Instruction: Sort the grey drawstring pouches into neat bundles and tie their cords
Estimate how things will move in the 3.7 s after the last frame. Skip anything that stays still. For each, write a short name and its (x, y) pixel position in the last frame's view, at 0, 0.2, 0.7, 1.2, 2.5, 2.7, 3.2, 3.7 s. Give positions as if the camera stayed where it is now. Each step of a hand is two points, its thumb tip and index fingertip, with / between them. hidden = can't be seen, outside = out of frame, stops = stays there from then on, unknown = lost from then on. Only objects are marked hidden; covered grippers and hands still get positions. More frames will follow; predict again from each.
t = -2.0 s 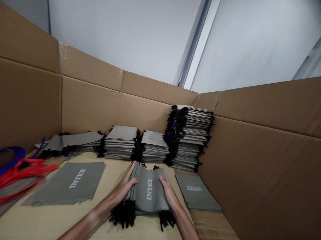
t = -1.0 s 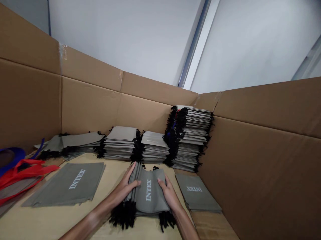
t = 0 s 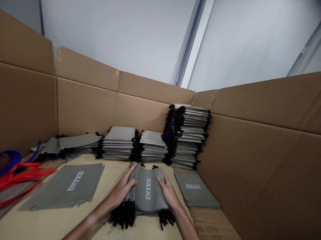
left hand: (135, 179)/(136, 164) (135, 179)/(136, 163) (134, 179)/(136, 163) (137, 177)/(136, 162) (137, 175)/(135, 161) (137, 175)/(134, 162) (137, 175)/(134, 162) (137, 171)/(135, 161)

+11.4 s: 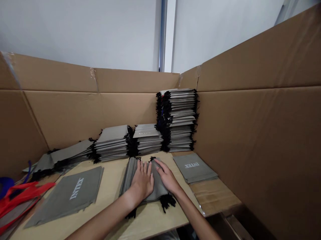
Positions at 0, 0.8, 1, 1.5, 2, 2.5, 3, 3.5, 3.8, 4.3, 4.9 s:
left hand: (152, 175)/(151, 164) (151, 175)/(152, 164) (151, 175)/(151, 164) (151, 176)/(151, 164) (144, 170)/(142, 159) (133, 166)/(127, 159) (132, 166)/(127, 158) (136, 167)/(128, 157) (137, 168)/(134, 159) (137, 167)/(134, 160) (134, 168)/(132, 159)
right hand: (156, 166)/(153, 159) (156, 166)/(153, 159) (155, 167)/(153, 159) (155, 167)/(153, 159) (155, 166)/(153, 159) (155, 167)/(154, 160) (153, 167)/(155, 159) (155, 168)/(156, 158) (156, 171)/(155, 158) (149, 168)/(153, 158) (149, 167)/(154, 158)

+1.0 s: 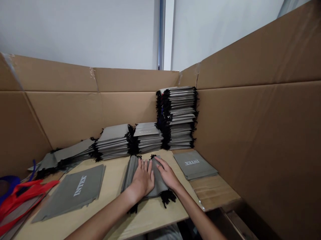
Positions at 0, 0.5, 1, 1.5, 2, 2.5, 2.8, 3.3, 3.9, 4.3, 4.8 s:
left hand: (152, 172)/(152, 162) (152, 173)/(151, 162) (145, 167)/(143, 157) (134, 164)/(128, 157) (133, 164)/(129, 157) (137, 165)/(129, 156) (138, 166)/(135, 157) (139, 165)/(135, 158) (135, 166)/(134, 157) stops
right hand: (156, 164)/(154, 157) (156, 164)/(154, 157) (156, 164)/(154, 157) (156, 164)/(155, 158) (154, 165)/(156, 157) (156, 165)/(156, 156) (156, 168)/(156, 156) (150, 166)/(154, 156) stops

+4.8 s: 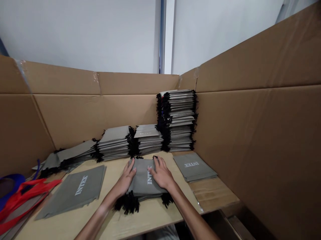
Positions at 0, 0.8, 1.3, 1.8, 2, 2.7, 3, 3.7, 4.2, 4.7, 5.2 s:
left hand: (135, 167)/(133, 159) (145, 169)/(144, 156) (141, 167)/(139, 157) (140, 163)/(137, 155) (138, 161)/(135, 154) (136, 159)/(132, 154) stops
right hand: (149, 168)/(155, 158) (149, 169)/(154, 158) (149, 168)/(155, 157) (151, 165)/(155, 157) (152, 164)/(155, 156) (154, 163)/(155, 156) (153, 163)/(155, 157) (151, 163)/(154, 156) (152, 162)/(155, 156) (150, 164)/(158, 152) (157, 159)/(159, 155)

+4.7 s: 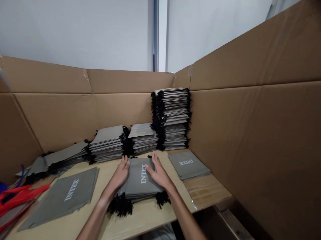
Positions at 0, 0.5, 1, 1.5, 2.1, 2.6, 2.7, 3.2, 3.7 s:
stack of grey INTEX drawstring pouches: (139, 178) (140, 177) (141, 178) (140, 179) (140, 178) (140, 178) (139, 179) (139, 178) (136, 172)
right hand: (145, 165)/(153, 152) (151, 159)/(154, 155) (150, 159)/(156, 155) (149, 162)/(155, 154) (149, 164)/(155, 154) (149, 163)/(156, 155) (149, 163)/(156, 154) (149, 164)/(154, 154) (144, 160)/(147, 151)

